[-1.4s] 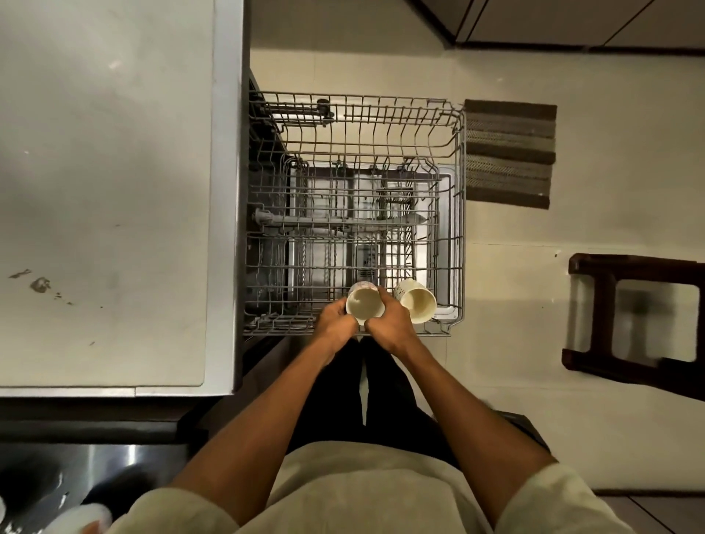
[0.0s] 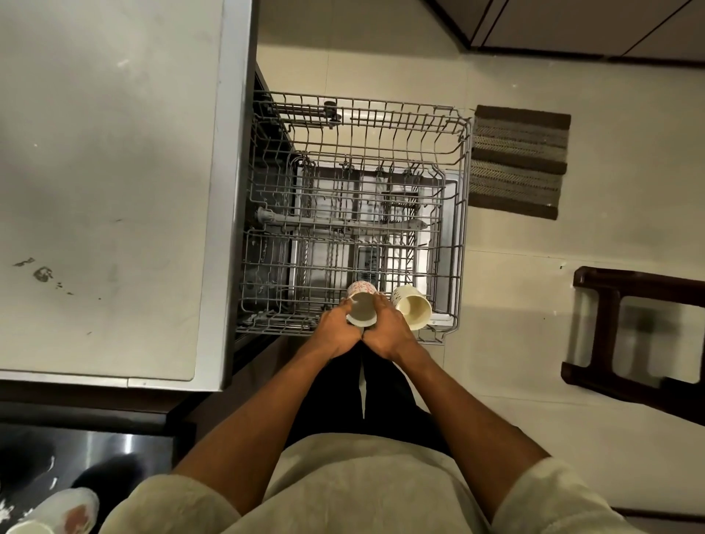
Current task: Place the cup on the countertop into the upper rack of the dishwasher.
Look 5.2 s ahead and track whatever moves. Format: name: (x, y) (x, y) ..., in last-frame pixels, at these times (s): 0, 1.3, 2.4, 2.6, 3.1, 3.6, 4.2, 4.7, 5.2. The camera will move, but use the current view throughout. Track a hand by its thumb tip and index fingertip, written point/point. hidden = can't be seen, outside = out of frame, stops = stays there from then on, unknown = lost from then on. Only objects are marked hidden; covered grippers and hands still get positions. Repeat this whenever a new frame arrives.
cream mug with dotted lattice pattern: hidden hidden outside outside outside outside outside outside (259, 445)
left hand: (360, 328)/(357, 305) (123, 506)/(24, 479) outside outside outside outside outside outside (294, 478)/(216, 413)
right hand: (353, 327)/(373, 298) (119, 466)/(30, 437) outside outside outside outside outside outside (328, 426)/(260, 444)

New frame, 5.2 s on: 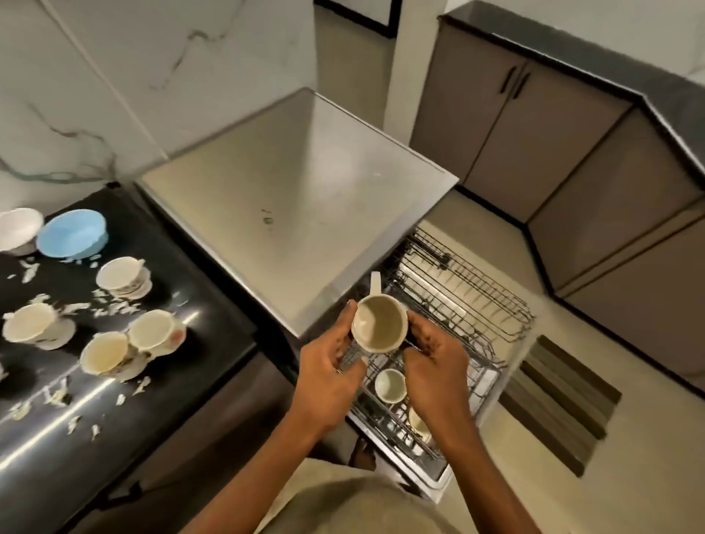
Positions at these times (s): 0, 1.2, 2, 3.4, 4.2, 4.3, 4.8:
cream mug with dotted lattice pattern: (379, 323) (369, 349) (367, 354) (367, 354) (363, 356) stops
left hand: (374, 358)/(359, 305) (358, 359)/(367, 337) (363, 354)/(374, 340) (359, 364)/(364, 341) (354, 339)/(363, 301) (340, 335)/(344, 294) (133, 442)/(112, 382)
right hand: (403, 350)/(397, 309) (371, 361)/(375, 352) (367, 360)/(369, 360) (366, 364)/(370, 352) (359, 336)/(374, 298) (343, 332)/(356, 291) (149, 424)/(133, 369)

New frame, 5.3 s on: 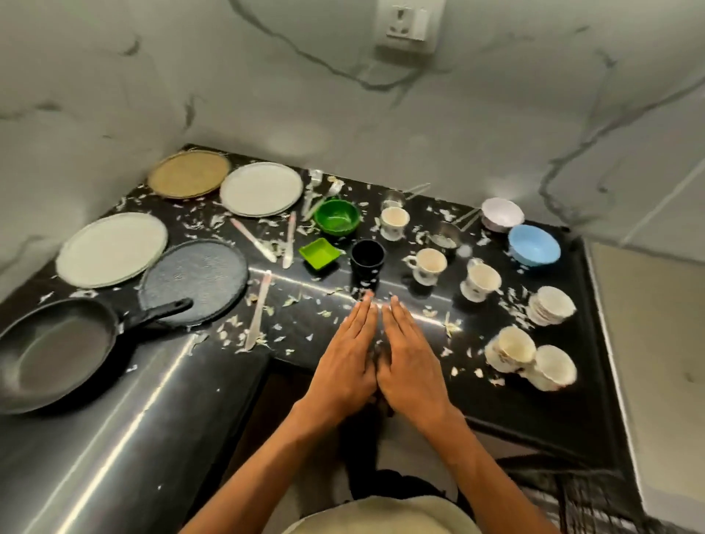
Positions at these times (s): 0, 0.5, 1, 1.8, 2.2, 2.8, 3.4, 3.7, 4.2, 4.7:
black mug: (367, 260) (367, 260) (362, 261) (375, 258) (418, 279) (602, 435) outside outside outside outside
left hand: (374, 349)/(374, 301) (355, 288)/(347, 251) (359, 274)/(351, 241) (367, 274)/(354, 243) (388, 297)/(391, 260) (566, 432)/(578, 391) outside outside outside outside/(653, 518)
right hand: (382, 344)/(386, 297) (367, 274)/(370, 238) (379, 266)/(375, 243) (383, 265)/(385, 243) (422, 305)/(449, 269) (607, 476)/(677, 466) outside outside outside outside

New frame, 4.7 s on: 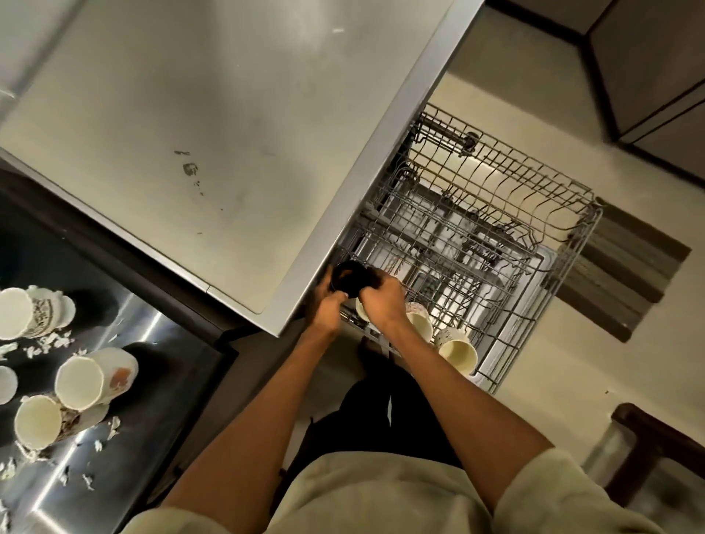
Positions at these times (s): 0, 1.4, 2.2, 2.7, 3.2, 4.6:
left hand: (343, 302)/(328, 272) (333, 283)/(339, 280) (334, 284)/(336, 276) (340, 281)/(345, 281) (342, 282)/(339, 277) (461, 334)/(457, 342)
right hand: (360, 296)/(357, 279) (342, 282)/(351, 288) (339, 286)/(345, 285) (338, 285)/(345, 282) (348, 296)/(353, 277) (465, 348)/(470, 353)

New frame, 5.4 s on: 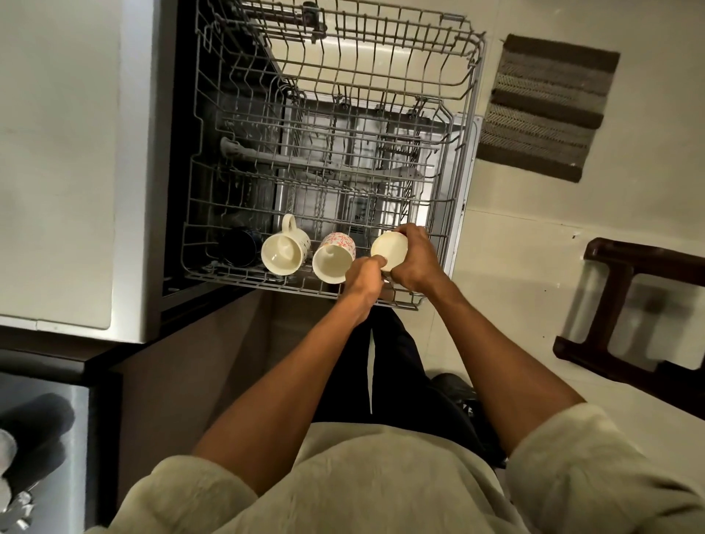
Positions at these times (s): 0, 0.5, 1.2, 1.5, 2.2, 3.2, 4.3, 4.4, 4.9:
cream mug with dark speckled pattern: (390, 252) (383, 266) (390, 266) (386, 265) (387, 265) (375, 265) stops
left hand: (385, 259)/(386, 263) (379, 281)/(381, 278) (381, 289)/(374, 267) (376, 291)/(371, 276) (379, 294)/(376, 268) (330, 238)/(334, 253) (312, 228)/(325, 237) (315, 232)/(326, 239) (323, 250)/(335, 257)
right hand: (386, 274)/(397, 234) (383, 288)/(374, 247) (392, 290)/(398, 262) (401, 283)/(403, 253) (397, 285)/(400, 252) (336, 234)/(340, 250) (341, 269)/(350, 229) (342, 272)/(351, 230) (350, 271)/(343, 237)

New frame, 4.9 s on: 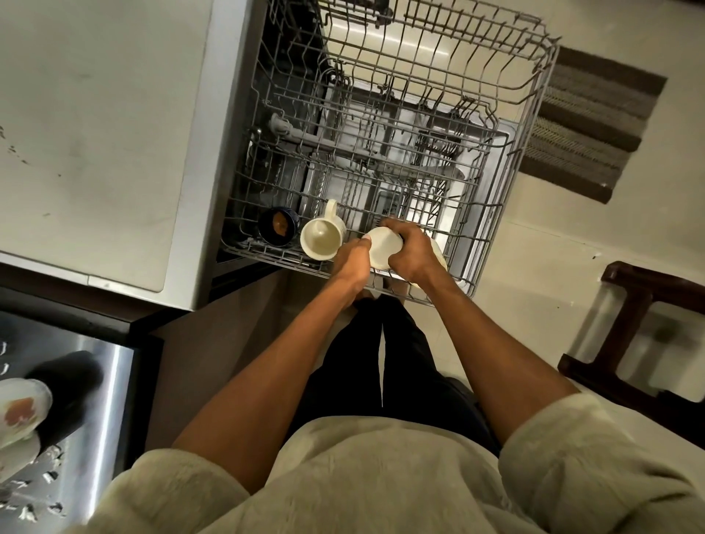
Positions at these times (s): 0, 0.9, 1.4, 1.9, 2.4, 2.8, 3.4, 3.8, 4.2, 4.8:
white mug with red floral pattern: (381, 248) (390, 246) (365, 253) stops
cream mug with dotted lattice pattern: (323, 236) (323, 236) (329, 229) (333, 237) (332, 229) (334, 225) (330, 222) (339, 230) (338, 240) (333, 239)
left hand: (369, 239)/(378, 247) (371, 240)/(376, 248) (322, 222)/(310, 211) (316, 212)/(322, 222) (309, 224)/(308, 216) (325, 226)/(321, 225) (349, 234)/(304, 217) (345, 249)/(320, 220) (339, 254)/(330, 238) (320, 252)/(308, 223)
right hand: (389, 264)/(384, 229) (393, 267)/(386, 241) (357, 236)/(351, 221) (323, 209)/(334, 222) (323, 217)/(339, 217) (348, 220)/(340, 217) (358, 225)/(352, 210) (351, 243)/(342, 222) (343, 253)/(342, 232) (338, 247)/(343, 235)

